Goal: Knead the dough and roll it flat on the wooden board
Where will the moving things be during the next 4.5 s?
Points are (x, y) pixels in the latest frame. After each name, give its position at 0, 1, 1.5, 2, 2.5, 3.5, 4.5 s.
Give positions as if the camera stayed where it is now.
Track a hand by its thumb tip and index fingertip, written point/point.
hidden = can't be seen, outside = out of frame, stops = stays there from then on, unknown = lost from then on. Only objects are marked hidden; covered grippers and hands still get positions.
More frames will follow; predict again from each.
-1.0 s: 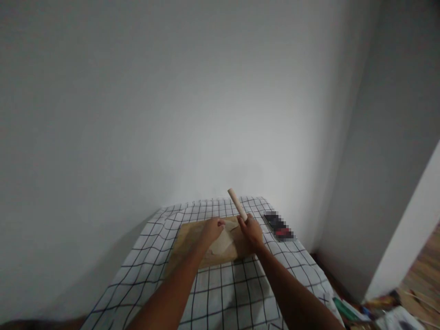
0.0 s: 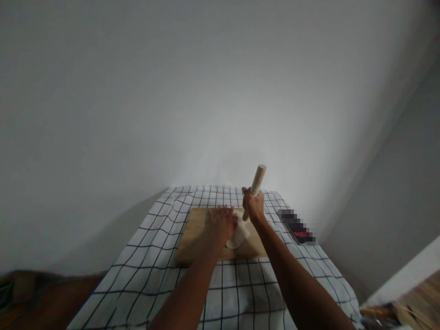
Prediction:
wooden rolling pin: (254, 192) (252, 195) (253, 197) (258, 198) (256, 201) (258, 200) (253, 200)

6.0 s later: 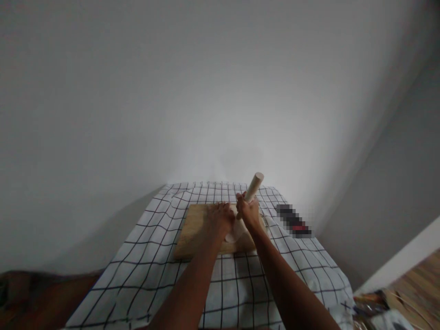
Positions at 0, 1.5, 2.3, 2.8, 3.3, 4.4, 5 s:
wooden rolling pin: (249, 195) (259, 196) (253, 194) (249, 189) (255, 195) (236, 213) (230, 213)
left hand: (231, 214)/(231, 206) (228, 213)/(229, 204) (225, 213)/(227, 203) (219, 207)/(224, 200) (218, 205)/(224, 203) (216, 193)/(219, 187) (211, 206)/(217, 199)
right hand: (239, 195)/(243, 203) (244, 195)/(249, 203) (237, 196)/(241, 204) (235, 192)/(239, 200) (242, 197)/(245, 207) (242, 219)/(252, 221) (246, 206)/(251, 213)

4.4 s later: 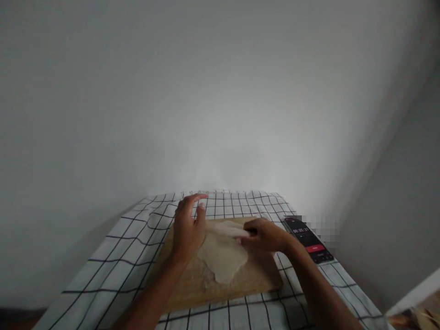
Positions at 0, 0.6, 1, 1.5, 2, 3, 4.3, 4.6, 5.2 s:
left hand: (204, 206)/(208, 198) (200, 221)/(210, 211) (206, 225)/(216, 216) (213, 220)/(217, 218) (221, 222)/(226, 221) (220, 220)/(224, 220) (219, 222)/(224, 221) (220, 222)/(224, 221) (207, 216)/(214, 211)
right hand: (240, 241)/(253, 242) (246, 220)/(252, 228) (247, 219)/(253, 228) (246, 217)/(249, 226) (244, 220)/(240, 222) (245, 223)/(238, 223) (248, 229)/(240, 234) (247, 229)/(238, 234) (242, 223)/(238, 223)

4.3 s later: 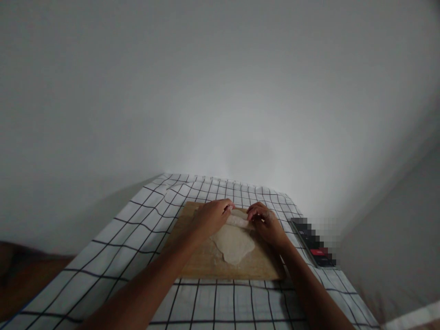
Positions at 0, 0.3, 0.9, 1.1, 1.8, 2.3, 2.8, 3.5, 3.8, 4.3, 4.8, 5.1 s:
wooden rolling pin: (237, 222) (236, 221) (233, 219) (233, 220) (235, 221) (235, 223) (232, 250) (232, 213) (232, 210) (233, 213) (234, 225) (234, 234)
left hand: (230, 209)/(234, 208) (230, 209)/(234, 208) (219, 201)/(226, 198) (219, 198)/(221, 193) (217, 203)/(222, 198) (217, 216)/(221, 207) (216, 239)/(218, 221) (224, 192)/(221, 187) (221, 188)/(218, 184) (219, 201)/(218, 198) (219, 218)/(219, 212) (218, 230)/(218, 217)
right hand: (257, 220)/(250, 223) (256, 220)/(248, 222) (252, 213)/(247, 213) (249, 213)/(251, 223) (256, 209)/(250, 208) (257, 218)/(250, 217) (254, 236)/(252, 229) (250, 199)/(249, 200) (250, 198)/(250, 200) (252, 210)/(248, 209) (255, 225)/(251, 220) (259, 237)/(254, 232)

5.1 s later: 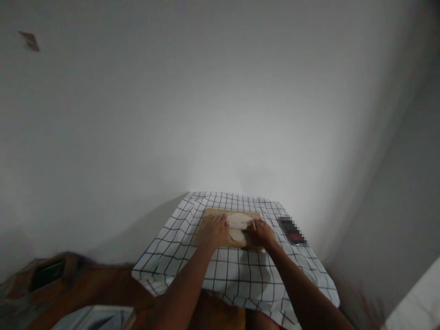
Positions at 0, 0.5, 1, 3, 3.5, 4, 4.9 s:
wooden rolling pin: (238, 226) (238, 227) (242, 220) (240, 226) (239, 241) (239, 240) (241, 222)
left hand: (228, 223)/(228, 216) (229, 226)/(229, 215) (233, 213)/(231, 215) (230, 224)/(229, 218) (228, 240)/(227, 227) (229, 240)/(226, 229) (233, 217)/(229, 211)
right hand: (254, 227)/(251, 226) (252, 226)/(252, 224) (255, 214)/(256, 219) (254, 227)/(253, 226) (256, 232)/(256, 232) (253, 236)/(253, 231) (254, 210)/(256, 216)

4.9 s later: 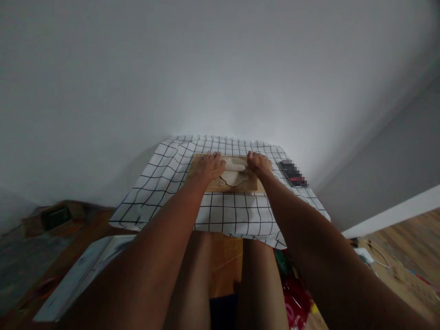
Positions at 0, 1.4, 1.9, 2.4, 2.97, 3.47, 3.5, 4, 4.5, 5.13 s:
wooden rolling pin: (235, 167) (232, 161) (231, 167) (231, 175) (232, 169) (237, 162) (237, 161) (237, 161) (235, 164) (235, 169)
left hand: (224, 161)/(220, 155) (222, 153)/(220, 149) (219, 161)/(221, 155) (216, 175)/(221, 172) (221, 164)/(222, 161) (232, 148)/(227, 148) (232, 147)/(227, 147) unknown
right hand: (250, 153)/(252, 160) (241, 157)/(243, 157) unknown

